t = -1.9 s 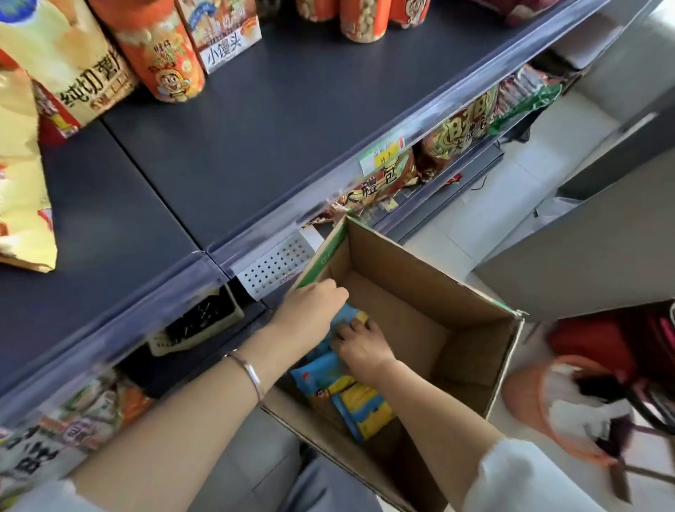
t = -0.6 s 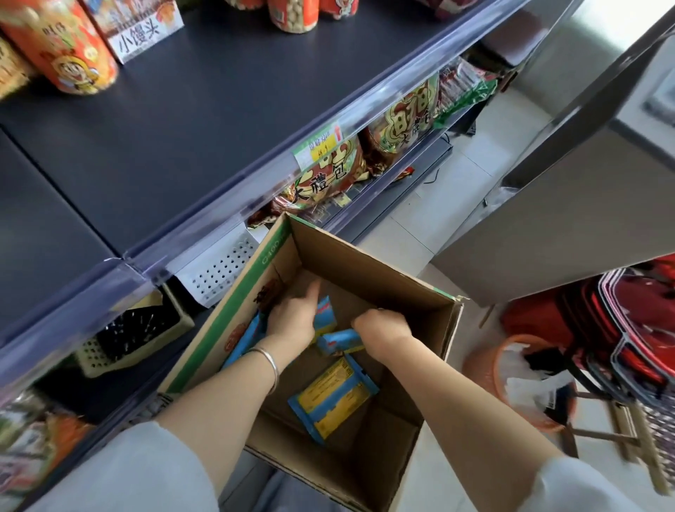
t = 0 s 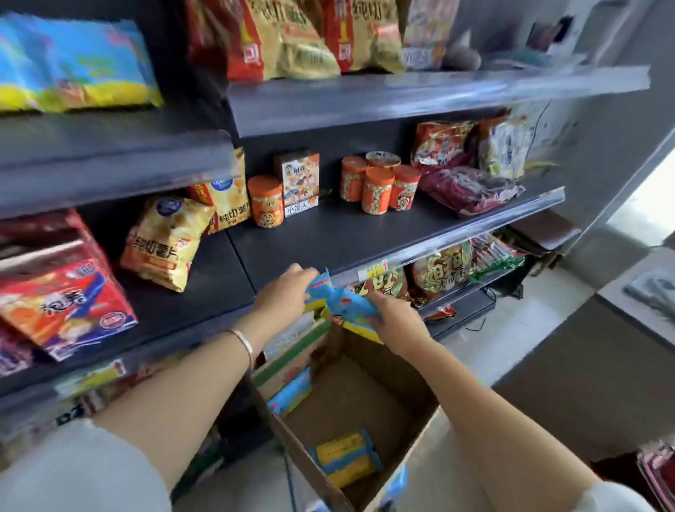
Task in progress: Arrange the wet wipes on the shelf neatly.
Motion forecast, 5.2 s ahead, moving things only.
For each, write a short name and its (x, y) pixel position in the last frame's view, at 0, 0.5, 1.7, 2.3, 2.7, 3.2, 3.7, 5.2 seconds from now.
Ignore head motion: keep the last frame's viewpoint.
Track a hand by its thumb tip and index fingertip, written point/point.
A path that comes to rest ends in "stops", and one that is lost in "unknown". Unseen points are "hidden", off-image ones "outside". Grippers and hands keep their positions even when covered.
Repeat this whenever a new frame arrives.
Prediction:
blue and yellow wet wipes pack: (316, 292) (74, 85) outside outside stops
blue and yellow wet wipes pack: (358, 314) (223, 141) (127, 93) (105, 77) stops
blue and yellow wet wipes pack: (290, 393) (290, 393) (290, 393) (290, 393) (290, 393) (290, 393) (290, 393) (320, 391)
left hand: (304, 294)/(312, 279) (76, 75)/(74, 19) outside (86, 71)/(95, 47) (278, 221)/(289, 207) (327, 333)/(334, 328) (298, 348)/(306, 346) (306, 388)/(305, 382)
right hand: (370, 317)/(365, 299) (231, 130)/(216, 92) (74, 67)/(53, 26) (140, 93)/(142, 68) (314, 231)/(313, 219) (364, 357)/(359, 339) (312, 385)/(300, 370) (347, 427)/(339, 423)

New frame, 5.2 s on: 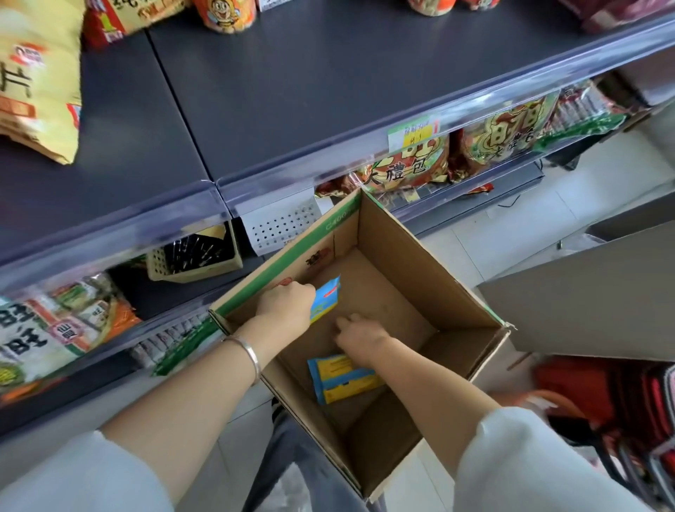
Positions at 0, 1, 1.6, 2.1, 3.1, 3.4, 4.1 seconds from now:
blue and yellow wet wipes pack: (320, 301) (327, 284) (330, 265) (319, 154) hidden hidden hidden
blue and yellow wet wipes pack: (346, 377) (359, 313) (366, 307) (388, 239) hidden hidden hidden
left hand: (301, 305)/(300, 296) (307, 288)/(307, 282) (310, 270)/(304, 259) (282, 167)/(261, 158) unknown
right hand: (352, 345)/(343, 335) (370, 311)/(364, 285) (374, 304)/(372, 276) (382, 216)/(406, 173) unknown

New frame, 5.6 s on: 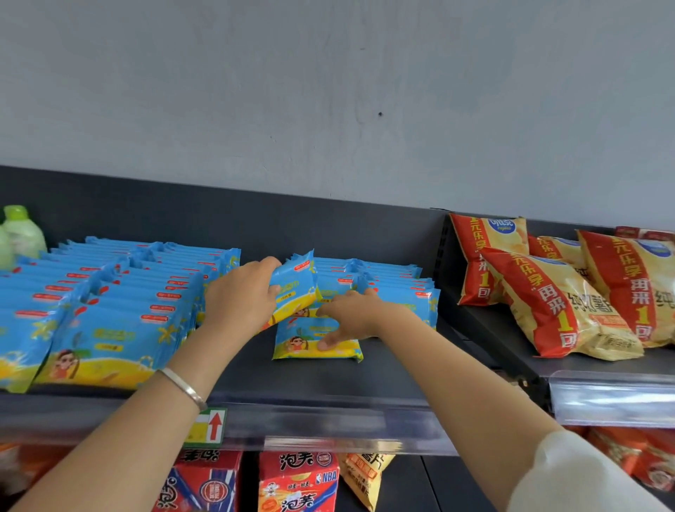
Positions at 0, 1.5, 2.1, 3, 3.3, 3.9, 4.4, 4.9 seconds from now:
blue and yellow wet wipes pack: (285, 290) (325, 301) (315, 298) (309, 299) (312, 297) (317, 297) (317, 295) (319, 300)
blue and yellow wet wipes pack: (407, 309) (390, 308) (379, 303) (365, 282) stops
left hand: (274, 274)/(274, 256) (324, 312)/(333, 271) (317, 292)/(311, 254) (317, 298)/(304, 276) (316, 295)/(297, 264) (317, 295)/(295, 260) (312, 266)/(305, 266) (317, 265)/(306, 262)
right hand: (317, 345)/(317, 312) (372, 322)/(383, 281) (368, 318)/(376, 276) (317, 312)/(323, 264) (314, 318)/(317, 266) (306, 314)/(318, 262) (311, 316)/(314, 259) (299, 292)/(315, 259)

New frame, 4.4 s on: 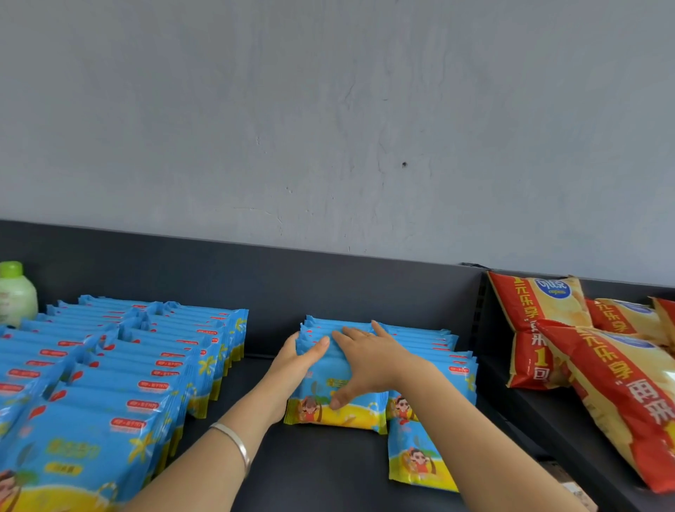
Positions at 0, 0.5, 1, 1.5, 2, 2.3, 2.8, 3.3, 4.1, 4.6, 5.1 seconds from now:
blue and yellow wet wipes pack: (337, 386) (340, 392) (341, 422) stops
blue and yellow wet wipes pack: (427, 456) (427, 456) (427, 456) outside (489, 433) (499, 423) (489, 410) (477, 406) (466, 403) (464, 405) (451, 404)
left hand: (329, 337)/(321, 334) (335, 336)/(321, 328) (318, 324)/(305, 300) (437, 422)/(437, 375) (433, 423)/(427, 358) (419, 412)/(419, 347) (431, 407)/(421, 336) (434, 405)/(425, 336) (435, 403)/(425, 336) (444, 390)/(417, 327) (441, 389)/(411, 330)
right hand: (327, 402)/(331, 326) (314, 370)/(332, 324) (352, 346)/(355, 318) (439, 474)/(439, 414) (438, 413)/(443, 365) (462, 363)/(474, 332) (474, 351)/(458, 354) (446, 339)/(444, 340) (460, 334)/(460, 337) (436, 332)/(434, 331) (422, 331)/(432, 355)

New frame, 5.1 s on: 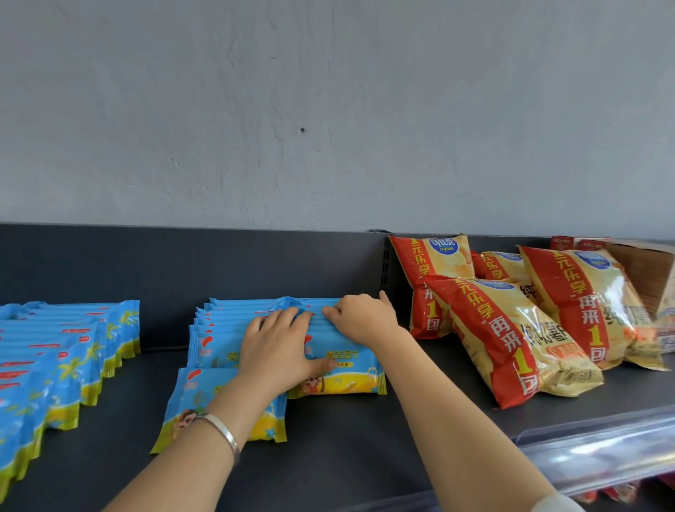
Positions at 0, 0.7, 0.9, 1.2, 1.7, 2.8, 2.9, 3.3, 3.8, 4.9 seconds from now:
blue and yellow wet wipes pack: (216, 405) (216, 405) (216, 405) (216, 405) (223, 418) (230, 373) (230, 368) (236, 365) (241, 365) (250, 363)
left hand: (341, 353)/(314, 300) (341, 352)/(313, 297) (340, 353)/(310, 293) (337, 353)/(308, 301) (285, 390)/(278, 320) (226, 379)/(226, 317) (223, 379)/(203, 302) (240, 370)/(217, 330) (240, 365)/(216, 325) (173, 419)/(180, 388)
right hand: (327, 300)/(340, 321) (332, 302)/(353, 286) (350, 297)/(367, 280) (346, 350)/(381, 328) (345, 358)/(383, 326) (262, 398)/(269, 350) (266, 404)/(273, 353) (284, 364)/(323, 293) (302, 370)/(347, 314) (175, 429)/(196, 374)

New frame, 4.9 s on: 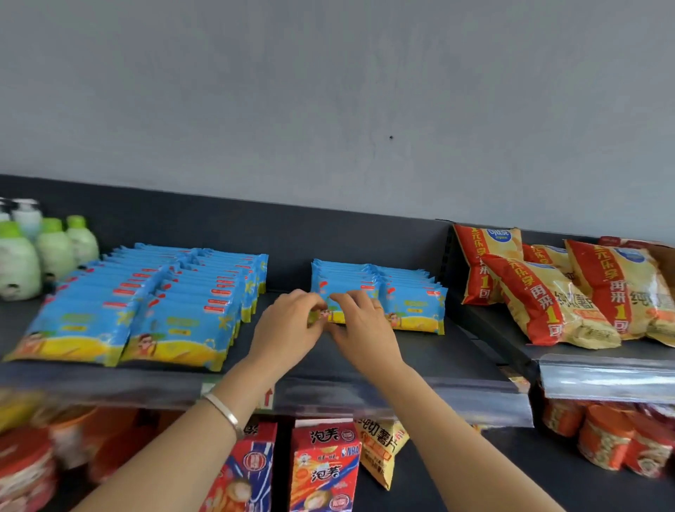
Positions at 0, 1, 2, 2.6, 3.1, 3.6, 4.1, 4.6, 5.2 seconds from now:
left hand: (326, 311)/(327, 297) (172, 319)/(174, 279) (210, 284)/(207, 274) (212, 275)/(209, 265) (210, 272)/(213, 272) (219, 260)/(226, 267) (233, 263)/(227, 266) (228, 257)/(233, 261) (246, 257)/(242, 258)
right hand: (325, 318)/(332, 293) (232, 296)/(256, 286) (238, 276)/(240, 280) (239, 274)/(243, 276) (252, 292)/(246, 291) (258, 279)/(262, 273) (256, 273)/(255, 275) (258, 270)/(259, 268) (254, 271)/(255, 273)

